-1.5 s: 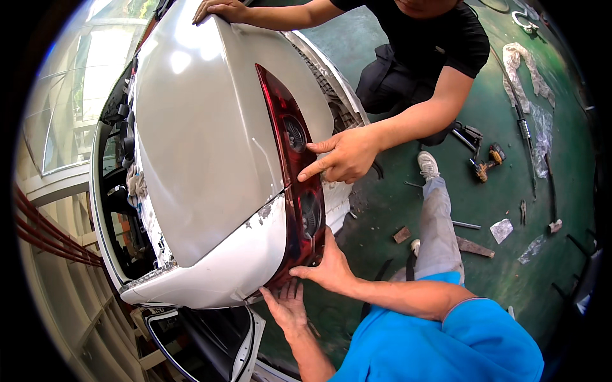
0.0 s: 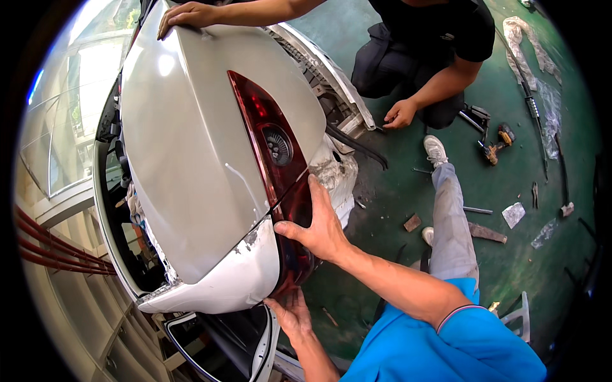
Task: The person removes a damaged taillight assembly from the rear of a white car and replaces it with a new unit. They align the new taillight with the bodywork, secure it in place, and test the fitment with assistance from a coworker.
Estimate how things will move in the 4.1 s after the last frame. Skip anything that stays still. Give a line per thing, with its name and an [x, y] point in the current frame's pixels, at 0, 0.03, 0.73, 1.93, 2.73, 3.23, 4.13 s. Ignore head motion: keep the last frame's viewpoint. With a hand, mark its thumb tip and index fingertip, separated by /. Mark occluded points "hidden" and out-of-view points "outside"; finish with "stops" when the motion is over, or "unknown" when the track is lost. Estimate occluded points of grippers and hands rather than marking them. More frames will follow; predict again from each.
dark red outer taillight assembly: [295, 244] [293, 246] [286, 252] [284, 259] [286, 251] [299, 246] [323, 241]
left hand: [264, 301]/[273, 287] [264, 302]/[273, 287] [263, 304]/[276, 289] [261, 305]/[280, 290] [263, 302]/[276, 291] [266, 294]/[272, 289] [269, 311]/[259, 304]
right hand: [276, 231]/[314, 178] [276, 231]/[314, 178] [273, 233]/[312, 181] [278, 233]/[287, 194] [275, 231]/[309, 173] [281, 222]/[297, 166] [326, 213]/[305, 188]

